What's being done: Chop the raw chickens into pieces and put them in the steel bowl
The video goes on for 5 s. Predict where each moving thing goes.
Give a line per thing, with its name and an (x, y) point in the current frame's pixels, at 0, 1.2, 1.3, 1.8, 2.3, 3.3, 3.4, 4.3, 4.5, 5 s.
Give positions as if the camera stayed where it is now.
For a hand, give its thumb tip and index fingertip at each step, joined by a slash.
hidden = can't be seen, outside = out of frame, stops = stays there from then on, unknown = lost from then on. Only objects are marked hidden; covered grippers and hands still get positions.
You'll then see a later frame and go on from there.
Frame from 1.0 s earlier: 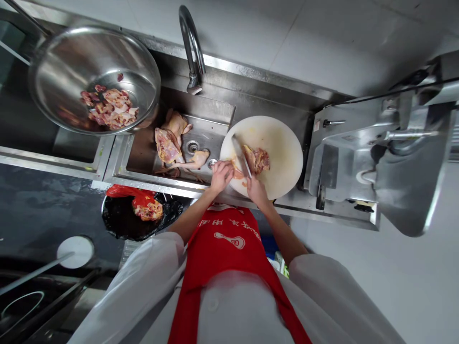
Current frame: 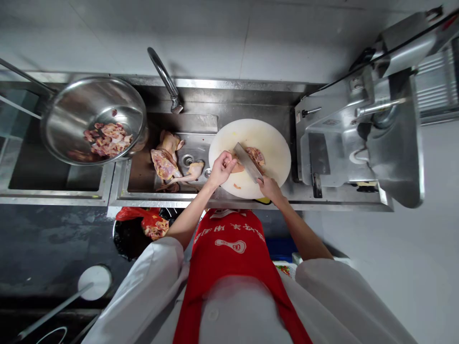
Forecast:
steel cleaver: (248, 163) (248, 162) (242, 157) (233, 169) (223, 144) (218, 144) (217, 163) (218, 161) (222, 164) (279, 149)
small raw chicken strip: (236, 167) (226, 172) (225, 174) (226, 176) (221, 174) (221, 174) (219, 177) (219, 175) (220, 175) hidden
left hand: (236, 159)/(231, 163) (227, 176)/(227, 175) (222, 175)/(222, 173) (226, 174)/(228, 175) (214, 177)/(216, 177) (205, 178)/(206, 178) (218, 178)/(220, 178) (220, 178)/(219, 176) (221, 179)/(223, 178) (244, 169)/(247, 167)
right hand: (258, 180)/(260, 181) (256, 178)/(258, 180) (253, 176)/(254, 176) (241, 185)/(242, 186) (233, 171)/(233, 170) (228, 172)/(229, 171) (224, 181)/(225, 183) (225, 182)/(226, 187) (226, 182)/(228, 187) (271, 172)/(269, 178)

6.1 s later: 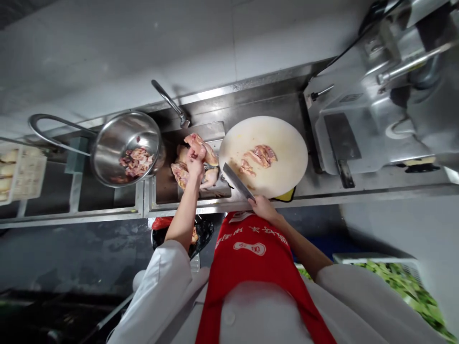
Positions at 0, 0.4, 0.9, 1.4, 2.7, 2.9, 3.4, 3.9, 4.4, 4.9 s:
steel cleaver: (237, 183) (261, 169) (260, 167) (260, 168) (262, 153) (283, 148) (249, 169) (251, 176) (254, 163) (252, 164)
large raw chicken piece: (196, 146) (241, 169) (234, 182) (247, 172) (247, 168) (245, 168) (244, 173) (245, 174) (245, 171) (245, 169)
left hand: (204, 149)/(202, 143) (244, 169)/(242, 169) (234, 182)/(238, 176) (244, 176)/(243, 180) (248, 175)/(252, 169) (242, 174)/(245, 164) (245, 178)/(249, 177) (247, 177)/(250, 177) (246, 176)/(248, 176) (232, 173)/(233, 173)
right hand: (251, 199)/(252, 203) (271, 188)/(273, 185) (270, 188)/(273, 187) (267, 188)/(269, 187) (262, 178)/(264, 178) (274, 174)/(276, 173) (253, 194)/(255, 193) (253, 196)/(255, 197) (257, 183)/(258, 184) (256, 185)/(259, 185)

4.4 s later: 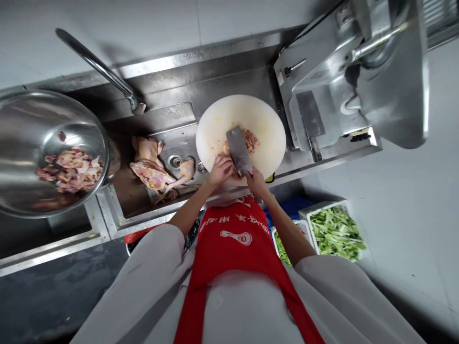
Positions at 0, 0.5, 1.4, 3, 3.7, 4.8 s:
steel cleaver: (239, 152) (238, 153) (228, 147) (218, 132) (217, 123) (234, 145)
large raw chicken piece: (231, 162) (232, 161) (223, 156) (222, 155) (220, 156) (218, 156)
left hand: (233, 167)/(235, 166) (218, 167)/(219, 167) (226, 161)/(224, 158) (223, 154)/(220, 157) (220, 158)/(218, 165) (217, 161)/(214, 155)
right hand: (246, 172)/(246, 173) (246, 175)/(247, 174) (236, 171)/(236, 170) (230, 148)/(229, 147) (229, 144)/(228, 144) (244, 166)/(245, 162)

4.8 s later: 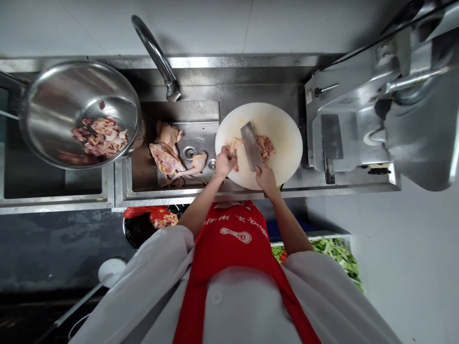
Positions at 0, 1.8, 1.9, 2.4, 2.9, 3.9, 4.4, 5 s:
steel cleaver: (252, 147) (254, 157) (253, 156) (238, 144) (231, 148) (247, 146) (238, 150) (226, 155)
large raw chicken piece: (234, 154) hidden (231, 162) (230, 165) (226, 167) (230, 167) (228, 170) (225, 174)
right hand: (256, 169)/(258, 166) (261, 177)/(263, 177) (260, 177)/(262, 177) (248, 162)/(249, 151) (241, 170)/(241, 166) (250, 164)/(250, 166) unknown

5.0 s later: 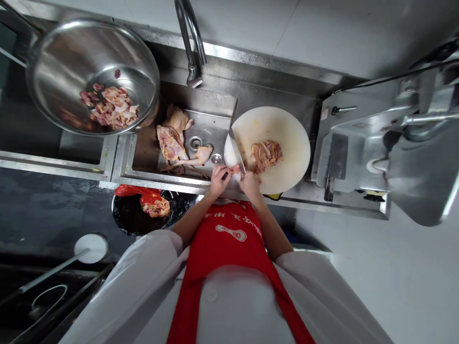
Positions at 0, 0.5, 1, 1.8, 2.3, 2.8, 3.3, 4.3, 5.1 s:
steel cleaver: (237, 151) (261, 130) (269, 141) (304, 173) (243, 174) (268, 168) (267, 161) (262, 139) (262, 152)
large raw chicken piece: (233, 170) (239, 166) (246, 166) hidden hidden hidden hidden hidden hidden
long raw chicken strip: hidden hidden hidden (264, 152) (246, 127) (239, 161) (225, 154) (242, 168) (242, 166)
pile of chopped chicken: (266, 155) (266, 155) (266, 155) (266, 155) (266, 155) (278, 153) stops
left hand: (231, 173)/(232, 171) (222, 165)/(224, 164) (250, 172)/(251, 170) (259, 157)/(258, 154) (247, 123)/(248, 122) (244, 167)/(241, 160) (233, 158)/(230, 159) (233, 170)/(232, 169) (242, 168)/(241, 168)
right hand: (243, 172)/(243, 174) (252, 166)/(251, 167) (265, 167)/(262, 172) (292, 195)/(287, 203) (253, 194)/(251, 196) (271, 191)/(268, 187) (267, 184)/(266, 183) (262, 172)/(260, 170) (263, 174)/(262, 176)

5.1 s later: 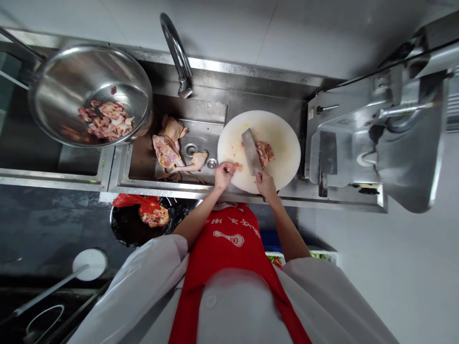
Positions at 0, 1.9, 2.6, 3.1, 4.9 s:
steel cleaver: (252, 153) (305, 173) (259, 167) (243, 157) (315, 167)
small raw chicken strip: hidden (252, 146) (240, 164) (236, 166) hidden
left hand: (234, 169)/(232, 169) (257, 148)/(248, 145) (239, 173)/(241, 169) (233, 170)/(234, 167) (255, 171)/(256, 171)
right hand: (255, 173)/(254, 176) (293, 195)/(286, 201) (266, 187)/(263, 191) (247, 179)/(248, 180) (300, 187)/(292, 191)

